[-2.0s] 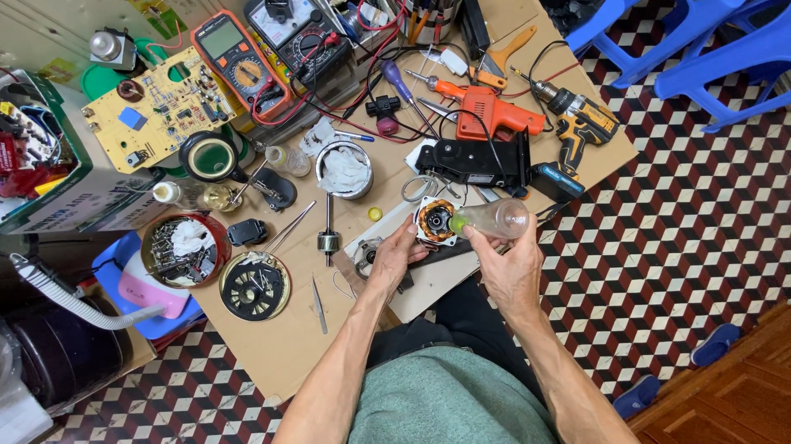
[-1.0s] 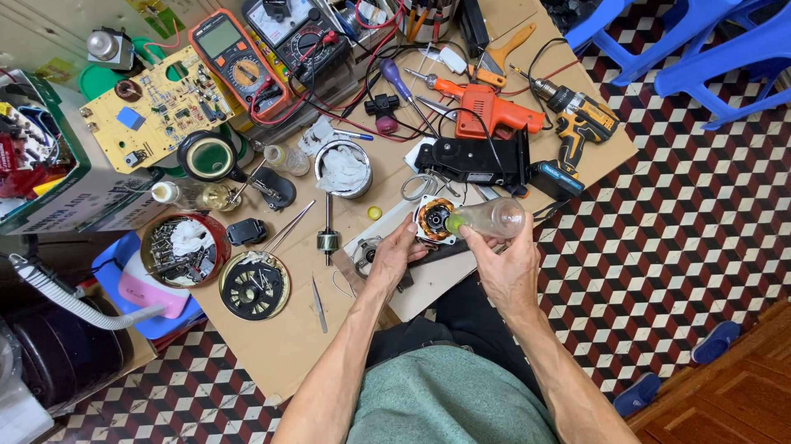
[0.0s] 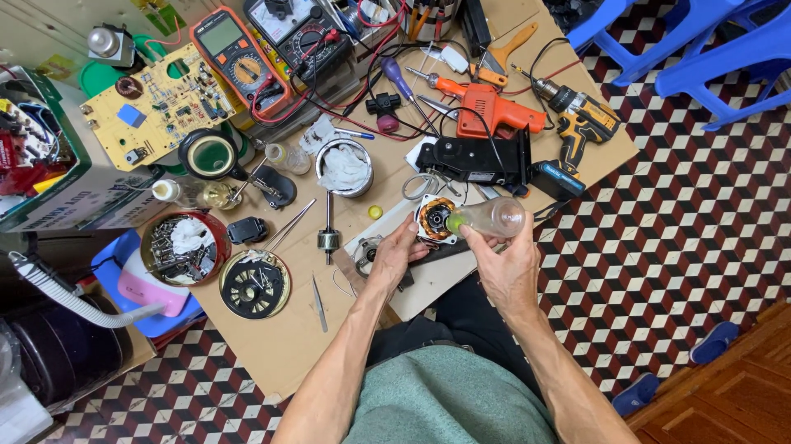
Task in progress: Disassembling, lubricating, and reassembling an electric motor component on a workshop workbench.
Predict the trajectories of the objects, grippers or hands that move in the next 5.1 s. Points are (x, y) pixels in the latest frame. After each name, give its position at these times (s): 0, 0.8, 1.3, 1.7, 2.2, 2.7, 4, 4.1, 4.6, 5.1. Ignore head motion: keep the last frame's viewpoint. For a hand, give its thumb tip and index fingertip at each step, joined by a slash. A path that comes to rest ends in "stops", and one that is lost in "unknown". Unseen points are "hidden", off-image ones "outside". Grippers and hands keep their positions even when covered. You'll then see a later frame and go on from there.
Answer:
clear oil bottle with green cap: (488, 218) (485, 217) (482, 214) (483, 213) (484, 211) (484, 213) (488, 219) (487, 219) (475, 219) (505, 223)
right hand: (464, 229)/(497, 216) (460, 227)/(491, 216) (457, 224)/(486, 212) (458, 223)/(488, 212) (459, 221)/(489, 208) (458, 222)/(487, 209) (461, 230)/(491, 213) (460, 230)/(490, 213) (448, 232)/(477, 210) (474, 242)/(503, 219)

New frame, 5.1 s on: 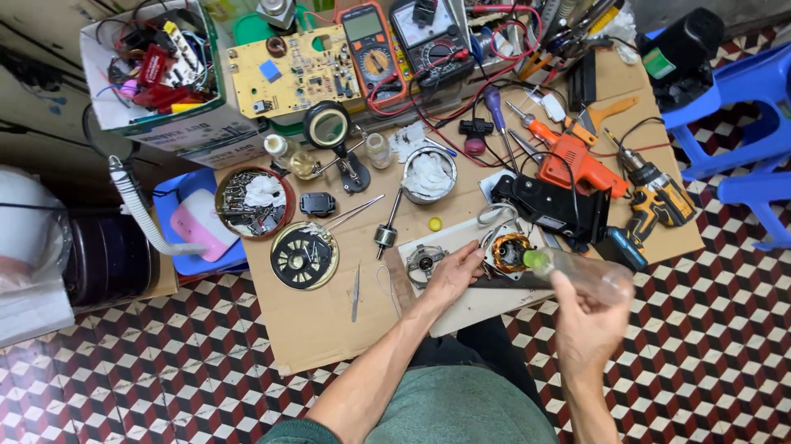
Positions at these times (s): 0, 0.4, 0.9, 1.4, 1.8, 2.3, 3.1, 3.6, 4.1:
clear oil bottle with green cap: (578, 274) (493, 256) (388, 135) (297, 196) (196, 189) (245, 154) (264, 152) stops
left hand: (481, 253)/(475, 242) (482, 292)/(471, 244) (399, 145)/(371, 110) (305, 203)/(275, 194) (197, 190)/(163, 189) (241, 160)/(210, 149) (279, 221)/(255, 205) (390, 256)/(387, 243) (408, 238)/(383, 227)
right hand: (558, 277)/(591, 267) (513, 256)/(485, 252) (474, 270)/(459, 264) (532, 273)/(516, 270) (491, 274)/(484, 270) (471, 279)/(466, 276) (474, 282)/(465, 277) (543, 313)/(533, 306) (577, 316)/(565, 309)

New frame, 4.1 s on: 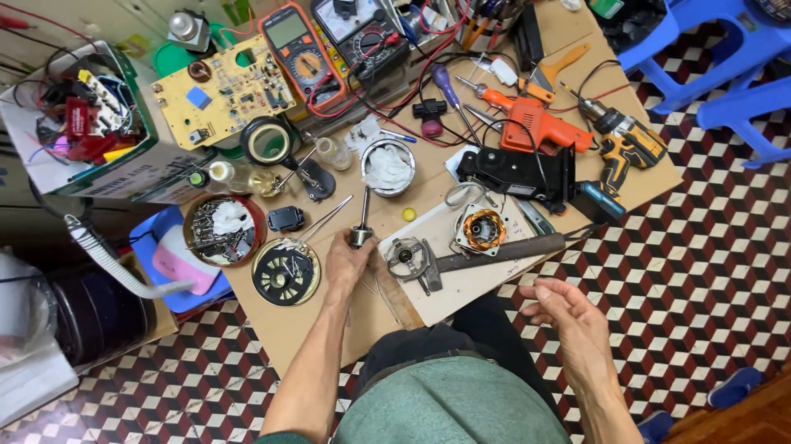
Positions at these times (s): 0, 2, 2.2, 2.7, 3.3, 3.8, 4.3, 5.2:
clear oil bottle with green cap: (210, 180) (177, 216) (156, 222) (321, 232) (368, 220) (373, 215) (369, 221) (357, 258)
motor rotor with steel shaft: (361, 234) (318, 374) (221, 362) (254, 336) (298, 311) (303, 313) (303, 316) (288, 344)
left hand: (375, 240)/(350, 232) (303, 387)/(302, 376) (213, 375)/(222, 353) (246, 349)/(253, 328) (291, 322)/(300, 304) (291, 324)/(307, 308) (295, 324)/(301, 309) (282, 352)/(288, 333)
right hand: (543, 290)/(533, 284) (182, 197)/(169, 213) (165, 215)/(156, 223) (331, 236)/(323, 223) (373, 229)/(361, 211) (378, 220)/(369, 201) (375, 223)/(366, 202) (368, 223)/(358, 230)

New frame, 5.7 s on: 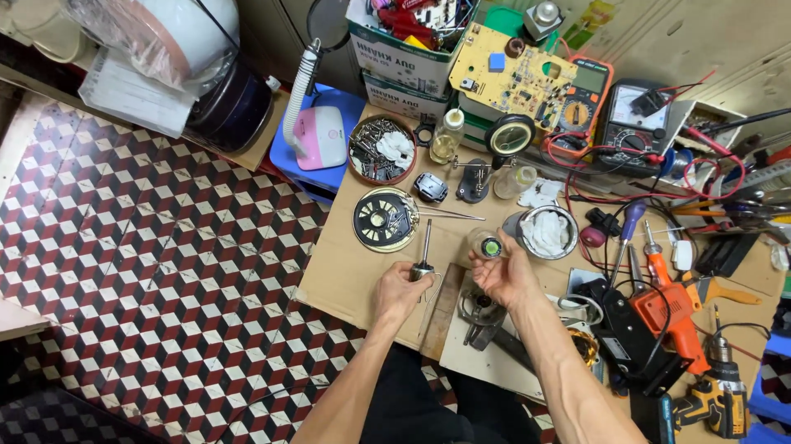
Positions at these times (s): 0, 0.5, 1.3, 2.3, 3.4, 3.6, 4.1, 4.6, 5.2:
motor rotor with steel shaft: (423, 271) (449, 254) stops
small thin washers: hidden hidden hidden hidden (597, 342) (621, 355) (626, 357) (610, 350) (602, 347)
left hand: (431, 278)/(415, 271) (456, 260)/(440, 247) (400, 236)/(402, 228) (411, 230)/(408, 225) (594, 360)/(591, 346) (618, 375)/(618, 359) (620, 376)/(626, 356) (605, 367)/(609, 348) (592, 356)/(599, 347)
right hand: (502, 230)/(478, 246) (512, 228)/(488, 238) (525, 268)/(499, 276) (574, 327)/(544, 322) (610, 352)/(596, 336) (632, 356)/(615, 344) (640, 358)/(619, 345) (623, 354)/(605, 344) (619, 352)/(604, 340)

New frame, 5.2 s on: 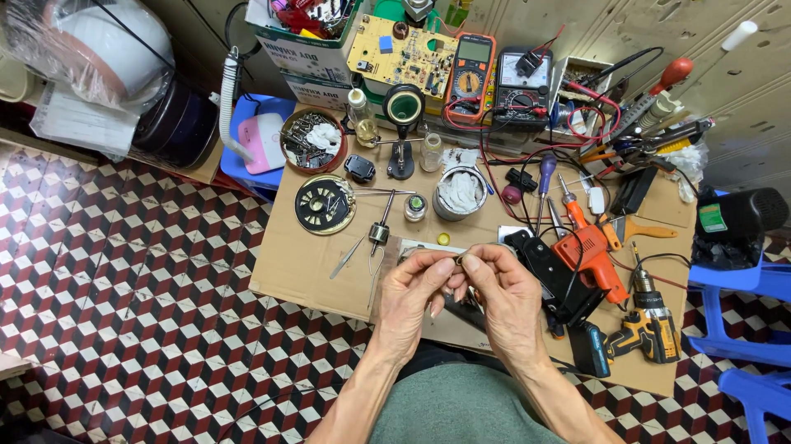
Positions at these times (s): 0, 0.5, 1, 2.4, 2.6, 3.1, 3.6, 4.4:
small thin washers: (459, 260) (459, 259) (457, 260) (456, 268) (458, 272) stops
left hand: (444, 266)/(454, 260) (453, 273)/(449, 262) (444, 268)/(449, 263) (435, 270)/(436, 268) (444, 276)/(440, 270) (445, 280)/(447, 265) (447, 285)/(434, 246) (447, 285)/(447, 270)
right hand: (474, 263)/(465, 257) (476, 262)/(461, 256) (475, 260)/(463, 260) (473, 268)/(464, 265) (472, 271)/(465, 267) (474, 280)/(468, 274) stops

